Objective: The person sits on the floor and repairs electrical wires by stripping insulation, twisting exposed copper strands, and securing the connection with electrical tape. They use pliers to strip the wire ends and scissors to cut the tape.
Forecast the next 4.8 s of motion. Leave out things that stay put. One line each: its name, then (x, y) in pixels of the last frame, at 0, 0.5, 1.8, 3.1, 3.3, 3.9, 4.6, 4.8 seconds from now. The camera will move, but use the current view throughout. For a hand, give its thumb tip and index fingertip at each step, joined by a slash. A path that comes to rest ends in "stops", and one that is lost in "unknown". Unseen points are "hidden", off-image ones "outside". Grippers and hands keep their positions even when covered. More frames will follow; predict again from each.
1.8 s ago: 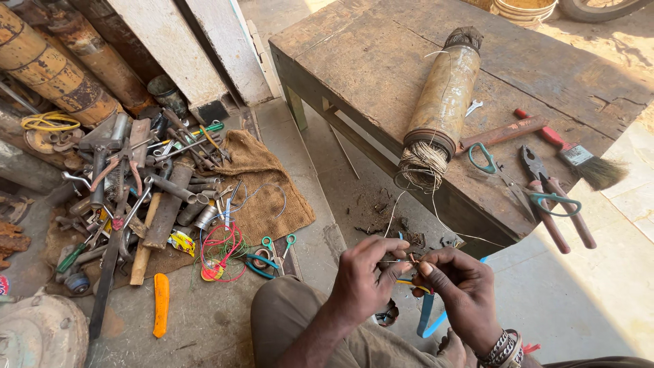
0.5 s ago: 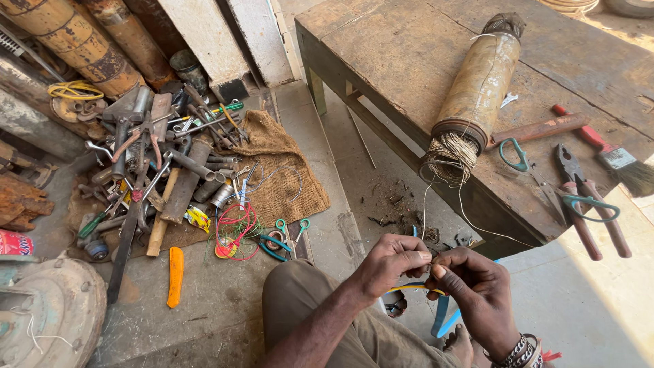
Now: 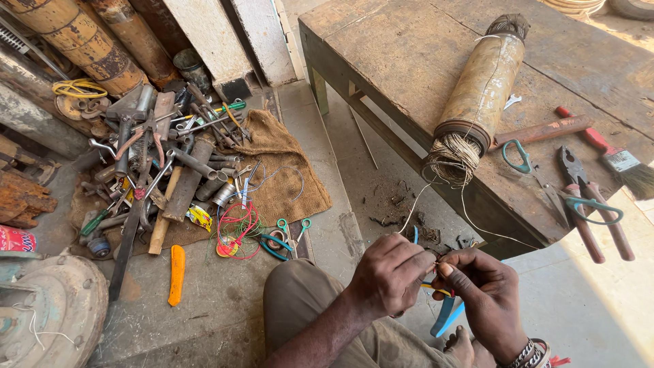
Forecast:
blue three-core cable: (446, 310) (449, 307) (465, 332) (470, 332) (461, 328) (505, 267) (464, 329) (464, 327)
left hand: (429, 265)/(430, 257) (427, 260)/(433, 247) (427, 259)/(420, 266) (432, 277)/(428, 273) (431, 274)/(427, 274) (437, 277)/(423, 277) (431, 283)/(426, 282) (431, 278)/(424, 276)
right hand: (447, 269)/(443, 267) (454, 262)/(447, 260) (446, 274)/(439, 259) (442, 280)/(444, 276) (444, 286)/(444, 273) (442, 287)/(449, 279) (446, 287)/(445, 279) (444, 285)/(446, 274)

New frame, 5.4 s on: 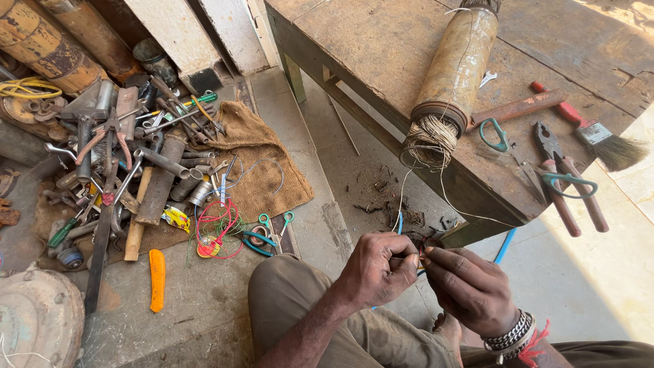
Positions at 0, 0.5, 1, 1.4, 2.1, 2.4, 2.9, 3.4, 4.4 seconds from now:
blue three-core cable: (504, 248) (438, 302) (423, 310) (419, 291) (413, 281) (411, 295) (444, 292) (449, 293) (464, 286)
red-handled pliers: (557, 169) (557, 169) (557, 169) (549, 163) outside (523, 333) (433, 323) (446, 326) (453, 315)
left hand: (415, 259)/(409, 264) (410, 262)/(402, 259) (401, 266)/(396, 270) (403, 272)/(396, 272) (402, 260)/(391, 263) (401, 261)/(387, 261) (411, 266)/(398, 262) (415, 267)/(405, 262) (425, 255)/(408, 259)
right hand: (428, 272)/(427, 261) (426, 273)/(420, 271) (436, 274)/(432, 258) (546, 213)/(591, 187) (570, 327)/(580, 312) (492, 339)/(511, 320) (463, 361)/(449, 324) outside/(448, 345) (480, 318)/(455, 344)

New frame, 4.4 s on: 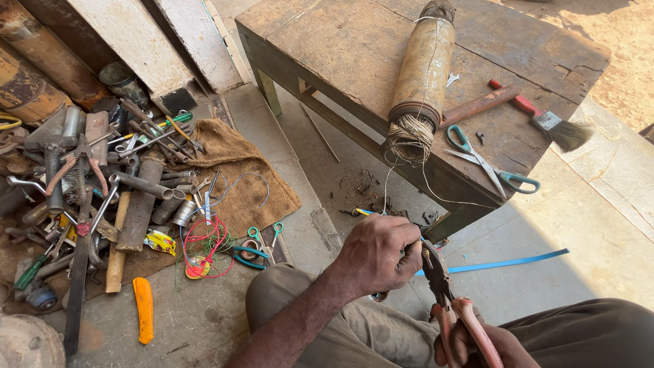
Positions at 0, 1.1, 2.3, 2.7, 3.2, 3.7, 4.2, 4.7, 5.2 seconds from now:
blue three-core cable: (457, 269) (444, 268) (431, 278) (439, 282) (440, 263) (444, 273) (439, 268) (453, 271) (414, 256)
red-handled pliers: (448, 302) (453, 313) (461, 323) (465, 324) (416, 243) (424, 307) (459, 315) (435, 297) (427, 313)
left hand: (417, 245)/(402, 251) (399, 261)/(395, 256) (401, 287)/(404, 278) (404, 283)/(402, 277) (421, 213)/(412, 230) (399, 228)/(390, 231) (407, 277)/(401, 270) (419, 233)/(405, 241) (389, 239)/(382, 241)
right hand: (472, 302)/(452, 331) (529, 362)/(460, 349) (550, 350)/(480, 335) (547, 345)/(484, 332) (386, 252)/(392, 236) (443, 323)/(416, 337) (539, 350)/(471, 326) (431, 325)/(438, 302) (418, 329)/(412, 317)

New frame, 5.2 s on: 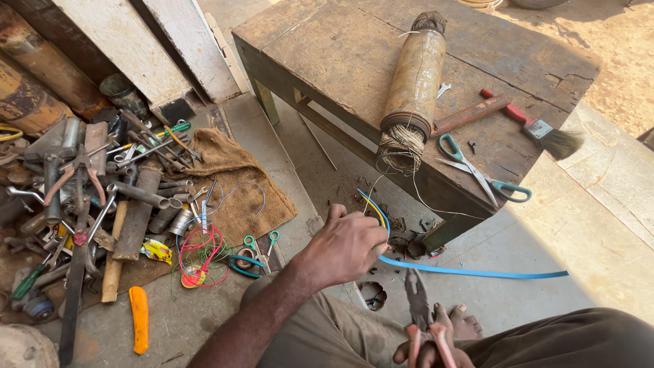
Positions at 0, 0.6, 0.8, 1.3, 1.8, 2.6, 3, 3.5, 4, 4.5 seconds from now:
blue three-core cable: (407, 265) (391, 325) (414, 309) (388, 303) (372, 321) (386, 299) (379, 306) (367, 299) (406, 281) (355, 334)
red-handled pliers: (422, 322) (424, 288) (416, 297) (422, 255) (460, 201) (424, 299) (423, 305) (400, 270) (426, 298) (393, 221)
thin white lead wire: (370, 192) (371, 233) (374, 230) (380, 225) (412, 230) (417, 210) (415, 205) (386, 193) (408, 205) (403, 199)
left hand: (382, 248)/(375, 250) (365, 304)/(357, 290) (379, 321)/(372, 302) (384, 302)/(380, 292) (358, 276)/(364, 279) (373, 265)/(370, 265) (372, 270)/(375, 274) (352, 242)/(353, 249) (369, 263)/(363, 270) (364, 244)/(369, 254)
right hand: (414, 339)/(408, 327) (441, 345)/(414, 332) (440, 351)/(414, 343) (441, 323)/(422, 302) (471, 267)/(457, 241) (431, 335)/(427, 304) (420, 330)/(422, 306) (403, 293)/(397, 281) (425, 325)/(428, 310) (389, 221)/(385, 207)

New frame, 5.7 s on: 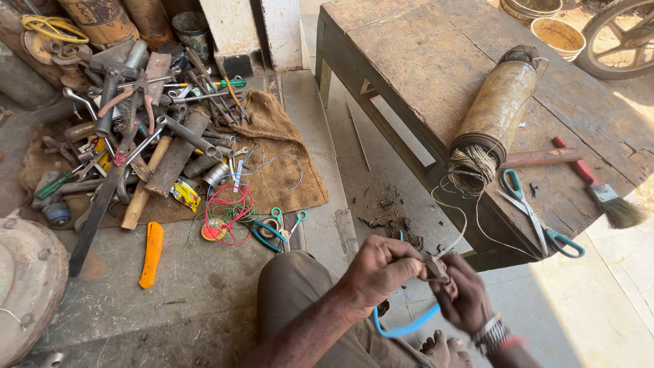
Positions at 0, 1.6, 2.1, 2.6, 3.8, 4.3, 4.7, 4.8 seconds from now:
blue three-core cable: (386, 333) (358, 250) stops
red-handled pliers: (440, 276) hidden hidden hidden (557, 186) stops
black electrical tape roll: (270, 228) (270, 228) (271, 229) (272, 217) (418, 291) (404, 305) (418, 290) (418, 289)
thin white lead wire: (464, 217) (381, 168) stops
left hand: (425, 266)/(428, 272) (263, 225)/(263, 212) (288, 224)/(280, 221) (262, 208)/(274, 204) (403, 274)/(398, 274) (385, 250)/(384, 268) (413, 271)/(412, 273) (415, 275)/(408, 274)

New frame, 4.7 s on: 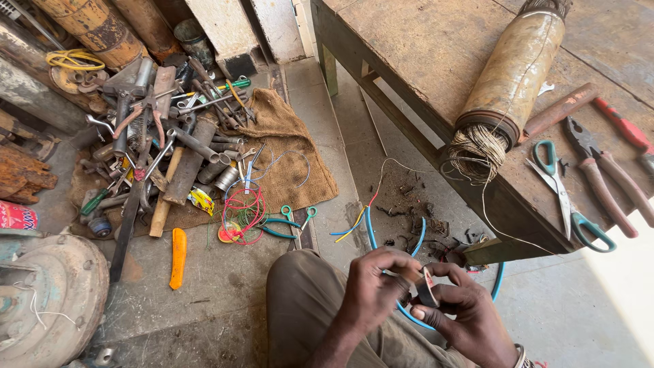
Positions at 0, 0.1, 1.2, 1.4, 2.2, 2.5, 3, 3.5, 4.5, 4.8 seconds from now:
small green-handled scissors: (298, 229) (298, 229) (298, 229) (298, 229) (375, 215) (413, 262) (409, 261) (372, 266) (354, 253) (354, 253)
black electrical tape roll: (426, 287) (427, 286) (287, 217) (270, 232) (330, 205) (365, 220) (372, 233) (347, 212) (421, 267) (418, 270)
left hand: (418, 268)/(419, 270) (420, 273)/(415, 271) (289, 215)/(295, 210) (262, 235)/(269, 221) (337, 214)/(336, 203) (362, 233)/(370, 217) (368, 248)/(378, 233) (342, 217)/(352, 212) (411, 252)/(406, 254) (387, 192)/(387, 199)
right hand: (414, 317)/(416, 306) (413, 316)/(418, 307) (367, 260)/(363, 248) (309, 223)/(295, 213) (395, 226)/(393, 221) (429, 301)/(427, 264) (422, 292)/(426, 271) (398, 278)/(390, 267) (417, 286)/(428, 278) (419, 288)/(421, 289)

